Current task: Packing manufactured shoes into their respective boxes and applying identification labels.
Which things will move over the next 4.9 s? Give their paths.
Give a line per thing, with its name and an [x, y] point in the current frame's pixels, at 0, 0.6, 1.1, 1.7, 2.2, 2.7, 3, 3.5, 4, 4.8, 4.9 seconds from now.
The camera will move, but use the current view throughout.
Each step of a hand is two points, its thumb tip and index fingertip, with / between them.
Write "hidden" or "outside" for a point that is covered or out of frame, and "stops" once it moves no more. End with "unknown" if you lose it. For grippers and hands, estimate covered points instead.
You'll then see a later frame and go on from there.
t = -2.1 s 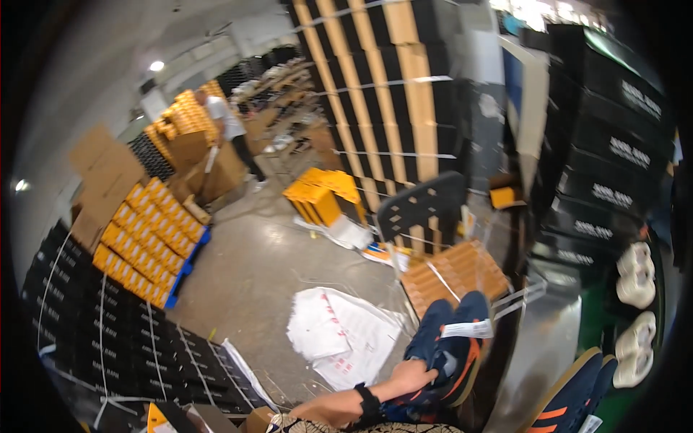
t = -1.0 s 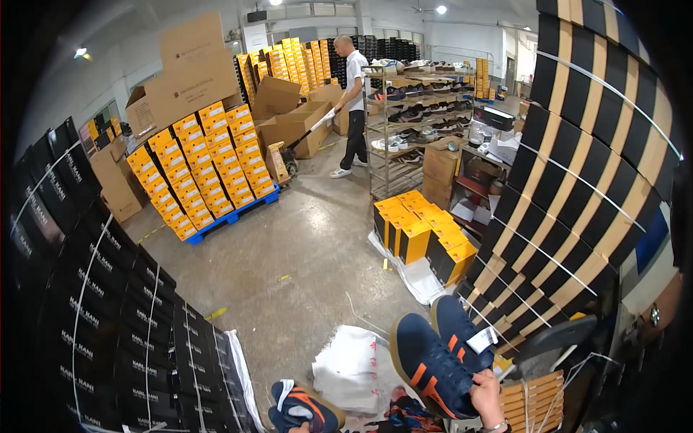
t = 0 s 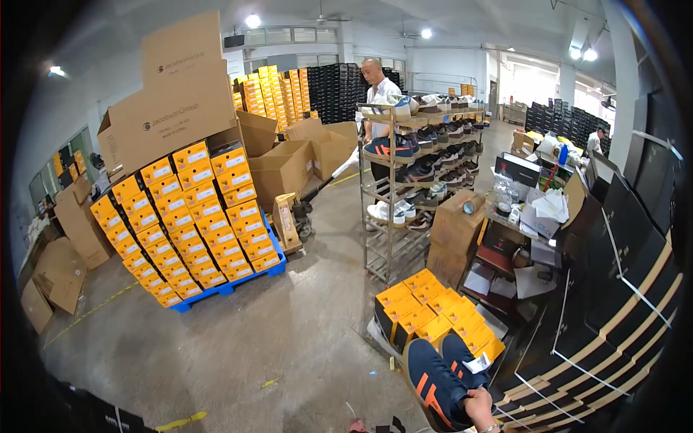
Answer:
pair of navy sneakers with orange stripes: [444, 377] [431, 330] [426, 284] [414, 264] [382, 268] [333, 290] [297, 304] [232, 325] stops
pair of navy sneakers with orange stripes: hidden [290, 380] [278, 369] [291, 317] [264, 337] [234, 356] [216, 366] [212, 383] [190, 378] [210, 314] [211, 310]
left hand: outside [293, 386]/[291, 394] [276, 369]/[271, 376] [295, 323]/[290, 330] [270, 361]/[269, 370] [233, 384]/[227, 393] [211, 401]/[208, 408] [199, 402]/[196, 402] [187, 418]/[187, 418] [159, 390]/[164, 392] [154, 391]/[160, 394]
right hand: [466, 401]/[467, 396] [447, 345]/[447, 343] [435, 293]/[435, 293] [424, 266]/[422, 266] [383, 262]/[380, 259] [317, 279]/[317, 274] [308, 321]/[309, 315] [195, 399]/[205, 404] [175, 393]/[177, 397] [225, 338]/[228, 332] [226, 322]/[229, 315]

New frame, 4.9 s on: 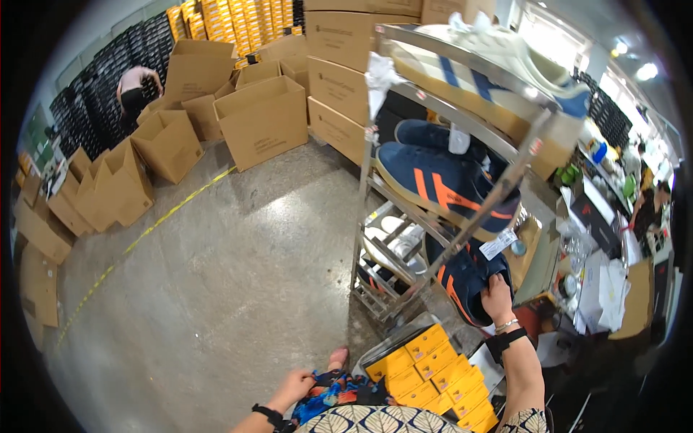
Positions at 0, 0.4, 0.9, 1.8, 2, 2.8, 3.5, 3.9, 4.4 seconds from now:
pair of navy sneakers with orange stripes: [469, 276] [420, 246] [414, 240] [422, 223] hidden hidden hidden hidden hidden
left hand: [312, 380]/[314, 380] [300, 377]/[301, 378] [289, 368]/[289, 371] [345, 389]/[341, 384] [379, 421]/[379, 414] outside outside outside outside
right hand: [486, 288]/[491, 282] [456, 253]/[457, 243] [461, 246]/[459, 243] outside outside outside unknown

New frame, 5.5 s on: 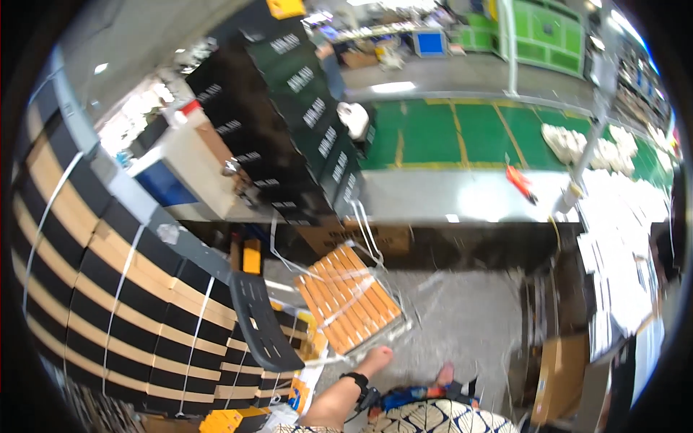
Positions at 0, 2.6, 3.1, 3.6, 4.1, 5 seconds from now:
small barcode label: hidden [582, 167] [528, 126] [506, 142] [507, 145] [490, 147]
left hand: [392, 352]/[391, 352] [485, 97]/[478, 90] [501, 108]/[490, 98] [508, 117]/[503, 116] [507, 120]/[502, 119] [491, 104]/[491, 97]
right hand: [493, 416]/[493, 416] [581, 164]/[582, 165] [533, 106]/[530, 95] [518, 113]/[511, 103] [519, 112]/[518, 107] [505, 130]/[503, 111]

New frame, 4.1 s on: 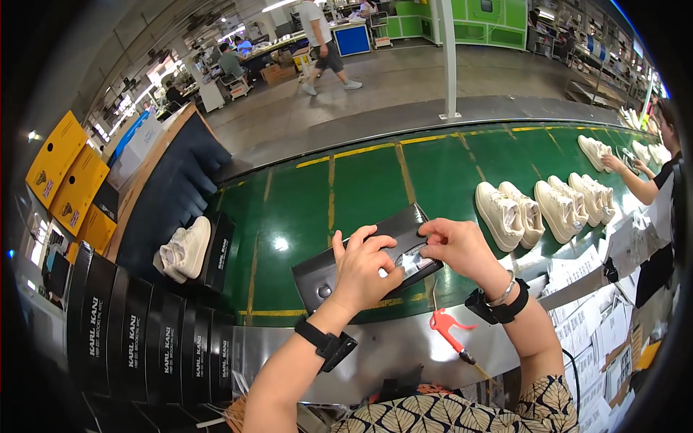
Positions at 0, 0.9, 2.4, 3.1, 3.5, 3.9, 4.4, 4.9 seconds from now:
black Karl Kani shoebox: [363, 263] [352, 265] [370, 216] stops
black Karl Kani shoebox: [91, 322] [91, 322] [91, 322] [256, 262] [422, 198] [523, 214] [497, 200] [498, 219]
pair of white sneakers: [509, 214] [509, 214] [501, 228] [364, 203] [358, 204] [352, 205] stops
small barcode label: [412, 261] [383, 264] [421, 255] hidden hidden hidden hidden hidden
small barcode label: hidden hidden hidden hidden hidden [551, 235] [545, 221] [517, 218]
left hand: [398, 269]/[385, 274] [363, 244]/[362, 230] [148, 331]/[129, 324] unknown
right hand: [426, 251]/[425, 233] [390, 294]/[386, 261] [504, 234]/[501, 223] [403, 233]/[394, 220] [525, 253]/[532, 240] [551, 234]/[562, 235] [553, 221]/[554, 225] [567, 199]/[551, 212]

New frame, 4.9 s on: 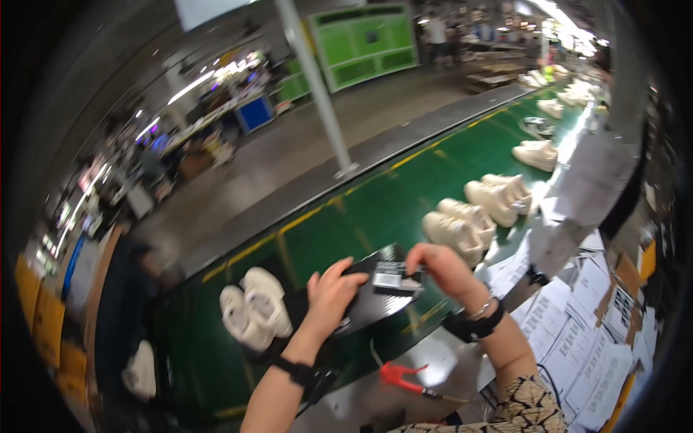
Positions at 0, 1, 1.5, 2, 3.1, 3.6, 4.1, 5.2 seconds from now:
black Karl Kani shoebox: [357, 298] [337, 309] [334, 310] [330, 315] [310, 279] [314, 288] stops
black Karl Kani shoebox: outside outside outside outside outside outside outside [163, 358]
pair of white sneakers: [459, 229] [459, 229] [459, 229] [459, 229] [442, 242] [444, 242] [367, 248] [305, 282]
small barcode label: [393, 276] [384, 306] [379, 305] [374, 312] [346, 303] [363, 314] hidden hidden
left hand: [356, 285]/[363, 281] [365, 316]/[351, 318] [361, 315]/[348, 317] [355, 316]/[342, 306] [325, 297]/[309, 281] [281, 396]/[271, 391] outside outside/[113, 428]
right hand: [420, 253]/[408, 271] [389, 297]/[395, 293] [382, 297]/[390, 294] [383, 304]/[383, 278] [446, 267]/[448, 254] [468, 261]/[463, 262] [380, 255]/[371, 242] [475, 274]/[475, 267]

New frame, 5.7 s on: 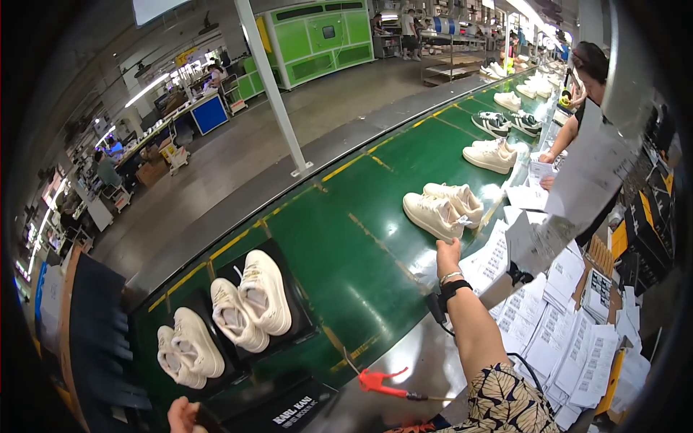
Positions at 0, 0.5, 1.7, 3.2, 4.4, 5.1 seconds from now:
black Karl Kani shoebox: [271, 408] [293, 373] [289, 427] [309, 423] [324, 395] [333, 241]
small barcode label: [461, 222] [452, 218] [294, 399] [339, 394] [350, 389] hidden
left hand: [207, 429]/[186, 401] [244, 428]/[219, 402] [303, 417]/[289, 415] [338, 403]/[321, 409] [297, 382]/[277, 361] [339, 339]/[336, 327]
right hand: [437, 242]/[450, 237] [453, 214]/[454, 215] [301, 383]/[288, 366] [343, 378]/[325, 355] [395, 294]/[395, 283] [446, 229]/[445, 223]

